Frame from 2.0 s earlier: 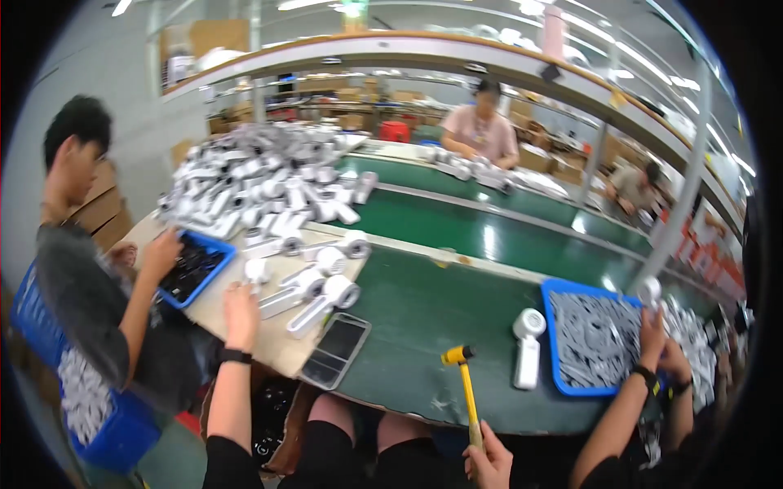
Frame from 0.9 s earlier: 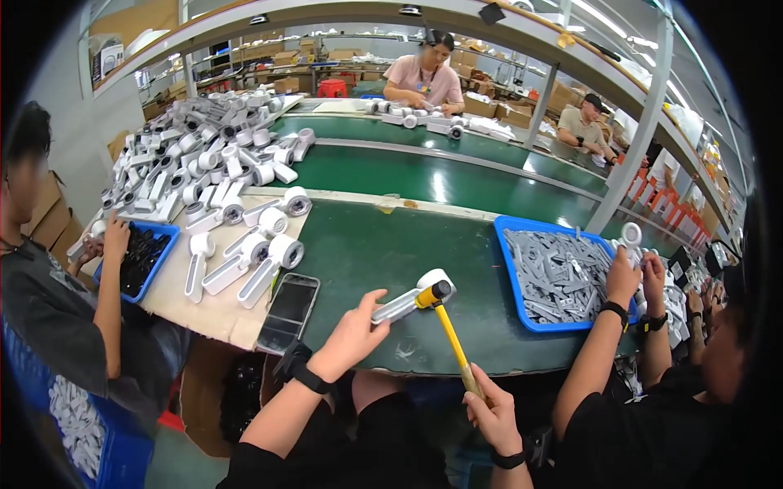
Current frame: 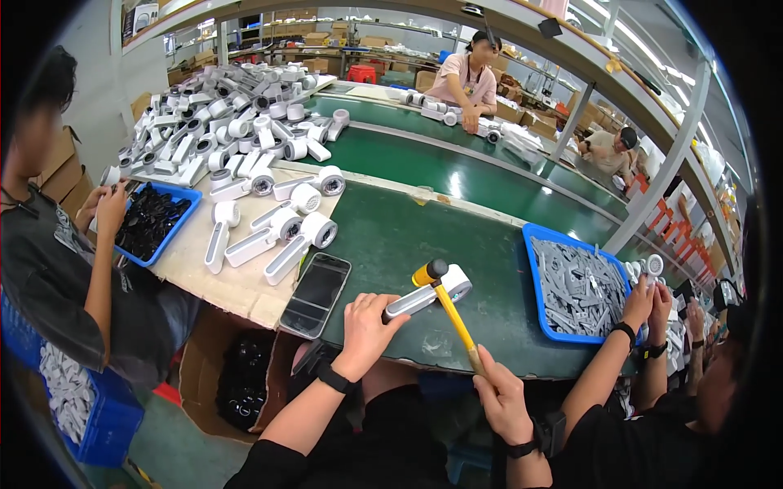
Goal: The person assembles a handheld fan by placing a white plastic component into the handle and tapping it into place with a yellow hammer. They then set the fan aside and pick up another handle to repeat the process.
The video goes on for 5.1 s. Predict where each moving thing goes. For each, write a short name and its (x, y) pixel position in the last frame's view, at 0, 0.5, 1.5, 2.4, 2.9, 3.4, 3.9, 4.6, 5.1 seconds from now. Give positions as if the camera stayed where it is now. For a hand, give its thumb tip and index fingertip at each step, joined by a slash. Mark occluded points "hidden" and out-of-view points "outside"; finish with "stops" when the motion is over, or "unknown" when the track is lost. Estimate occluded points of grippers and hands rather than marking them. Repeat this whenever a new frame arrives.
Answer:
yellow hammer: (455, 318) (433, 331) (431, 331) (458, 318) (464, 321) (463, 324) (437, 326) (434, 328) (438, 320)
white handheld fan: (428, 295) (428, 295) (430, 293) (426, 297) (427, 301) (406, 296) (406, 296) (406, 296) (413, 291)
left hand: (405, 317)/(396, 303) (403, 318)/(391, 307) (405, 317)/(392, 305) (402, 318)/(393, 305) (397, 319)/(392, 299) (383, 315)/(372, 302) (388, 318)/(379, 308) (387, 319)/(376, 311) (392, 312)/(385, 298)
right hand: (474, 382)/(476, 348) (468, 390)/(466, 356) (468, 390)/(467, 356) (480, 383)/(484, 349) (478, 378)/(485, 346) (476, 391)/(483, 357) (467, 384)/(467, 353) (461, 390)/(461, 357) (463, 375)/(464, 344)

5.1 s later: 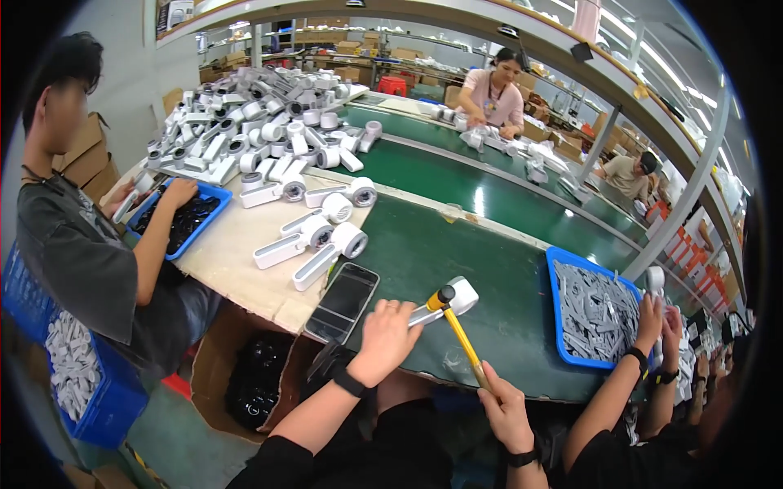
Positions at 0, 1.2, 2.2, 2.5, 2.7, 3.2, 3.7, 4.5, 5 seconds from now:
yellow hammer: (461, 336) (480, 298) (479, 301) (479, 300) (481, 302) (511, 335) (565, 360) (495, 355) (490, 358)
white handheld fan: (440, 307) (292, 223) stops
white handheld fan: hidden (681, 282) (681, 282) (681, 282) (681, 282) (681, 282) (533, 300) (470, 318) (485, 318)
left hand: (418, 326)/(412, 311) (338, 308)/(327, 273) (323, 308)/(326, 272) (329, 307)/(332, 274) (327, 304)/(328, 275) (369, 318)/(370, 283) (530, 354)/(537, 342) (440, 345)/(435, 330) (441, 345)/(436, 333)
right hand: (481, 391)/(485, 361) (478, 353)/(481, 327) (478, 362)/(485, 332) (477, 362)/(482, 332) (476, 361)/(483, 332) (498, 391)/(512, 363) (544, 407)/(560, 383) (504, 413)/(513, 380) (511, 418)/(520, 387)

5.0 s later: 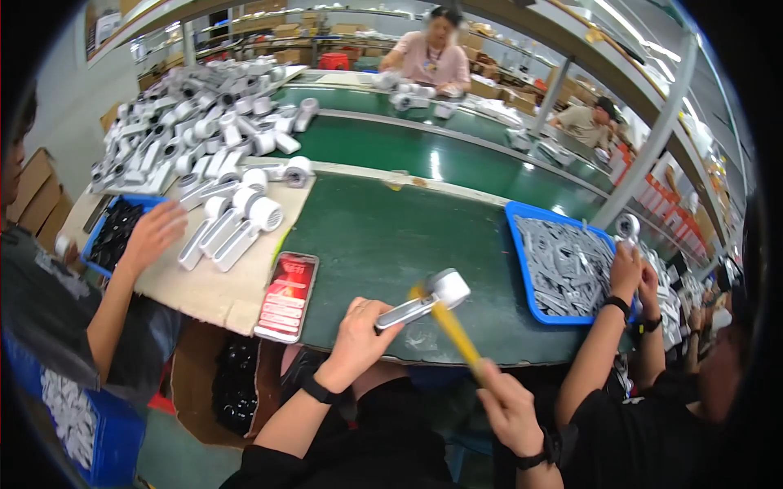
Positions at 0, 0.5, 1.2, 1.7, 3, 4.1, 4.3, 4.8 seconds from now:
yellow hammer: (453, 333) (430, 333) (422, 350) (411, 360) (443, 345) (406, 354) (401, 355) (435, 358)
white handheld fan: (422, 303) (471, 313) (465, 302) (455, 298) (489, 293) (401, 300) (396, 308) (419, 255)
left hand: (399, 325)/(390, 313) (381, 326)/(374, 312) (382, 327)/(372, 317) (385, 330)/(374, 316) (380, 320)/(383, 303) (359, 326)/(356, 307) stops
right hand: (488, 394)/(492, 360) (462, 399)/(465, 359) (461, 411)/(462, 369) (456, 415)/(453, 376) (467, 406)/(475, 369) (444, 376)/(448, 341) (446, 369)/(451, 335) (465, 402)/(469, 368)

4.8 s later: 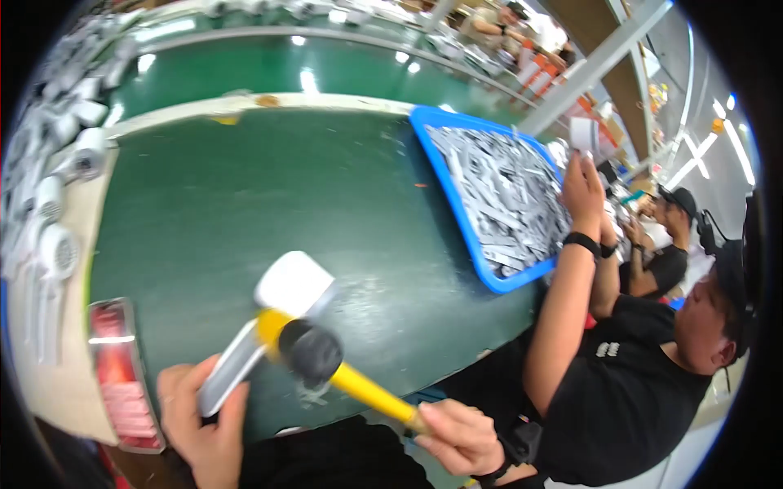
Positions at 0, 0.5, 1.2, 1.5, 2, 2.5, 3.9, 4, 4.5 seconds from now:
yellow hammer: (361, 389) (357, 362) (323, 384) (306, 397) (295, 415) (328, 381) (420, 271) (402, 267) (341, 239)
white handheld fan: (259, 333) (264, 336) (274, 317) (275, 314) (277, 310) (267, 307) (295, 303) (281, 311) (25, 341)
left hand: (232, 390)/(209, 366) (250, 368)/(229, 349) (257, 361)/(233, 346) (256, 359)/(233, 350) (259, 357)/(234, 343) (243, 359)/(221, 345) (265, 344)/(245, 302) (266, 341)/(250, 298) unknown
right hand: (423, 436)/(419, 401) (428, 430)/(421, 397) (409, 442)/(392, 412) (403, 450)/(380, 422) (398, 454)/(372, 430) (402, 429)/(391, 393) (431, 372)/(425, 322) (427, 363)/(421, 310) (385, 343)/(374, 291)

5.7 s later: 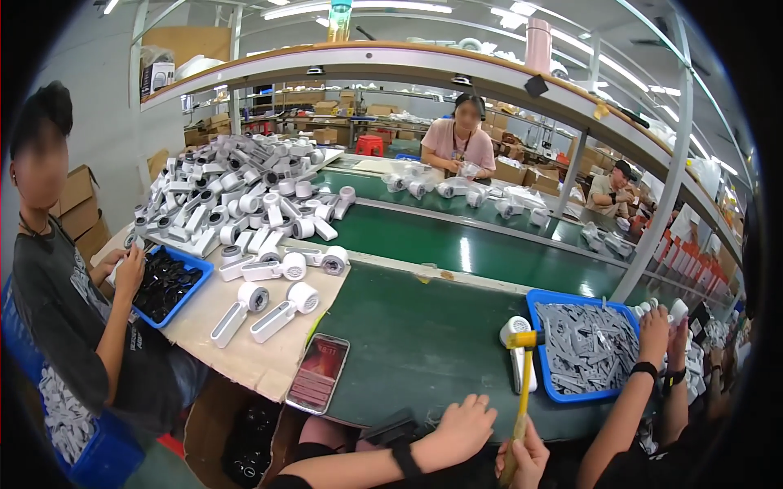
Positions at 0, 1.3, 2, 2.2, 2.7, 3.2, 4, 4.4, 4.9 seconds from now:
yellow hammer: (525, 385) (553, 401) (477, 417) (475, 414) (448, 428) (449, 426) (450, 426) (467, 416) (472, 412)
white handheld fan: (520, 352) (507, 357) (434, 390) (434, 390) (429, 394) (428, 391) stops
left hand: (487, 434)/(488, 416) (509, 402)/(510, 381) (417, 409)/(407, 398) (418, 408)/(408, 397) (408, 419)/(401, 403) (404, 415)/(393, 406) (408, 414)/(399, 404) (407, 414)/(398, 405) (410, 410)/(403, 391)
right hand: (517, 440)/(523, 414) (536, 458)/(548, 429) (491, 475)/(494, 444) (492, 476)/(496, 445) (481, 471)/(487, 437) (472, 483)/(471, 453) (474, 479)/(477, 448) (494, 468)/(498, 438) (493, 464)/(497, 434)

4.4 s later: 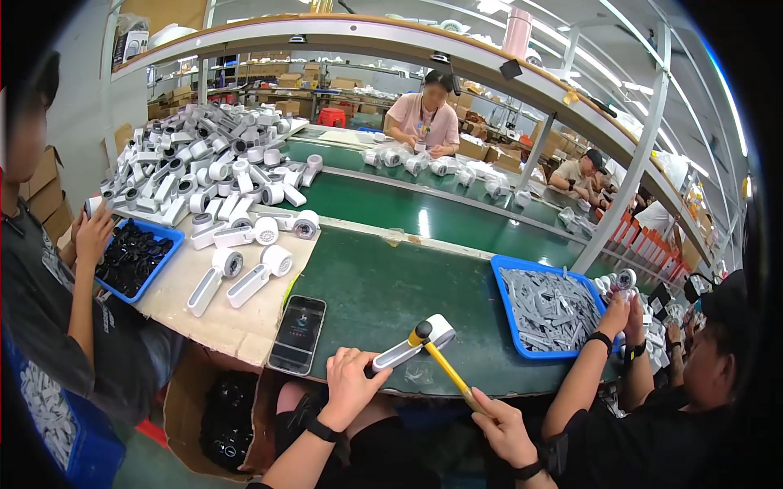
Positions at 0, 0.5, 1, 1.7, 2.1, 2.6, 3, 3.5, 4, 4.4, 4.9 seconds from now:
yellow hammer: (447, 368) (451, 364) (435, 363) (448, 347) (424, 361) (395, 386) (439, 356) (449, 347) (447, 334) (433, 324) (432, 312)
white handheld fan: (411, 346) (414, 341) (391, 336) (391, 337) (387, 335) (388, 334) (394, 338) (401, 329) (273, 287) (259, 271) (259, 271)
left hand: (389, 370)/(380, 361) (392, 364)/(385, 346) (377, 358)/(365, 346) (377, 360)/(368, 352) (366, 362)/(357, 352) (363, 363)/(353, 354) (377, 362)/(367, 352) (378, 355)/(379, 334) (249, 313)/(257, 287) (235, 307)/(230, 274) (282, 343)/(275, 307)
right hand: (478, 418)/(478, 389) (475, 415)/(477, 385) (465, 419)/(465, 388) (465, 406)/(466, 375) (452, 411)/(451, 380) (435, 433)/(428, 400) (462, 413)/(462, 383) (462, 401)/(465, 371) (458, 382)/(462, 352) (445, 361)/(442, 336) (430, 356)/(436, 323)

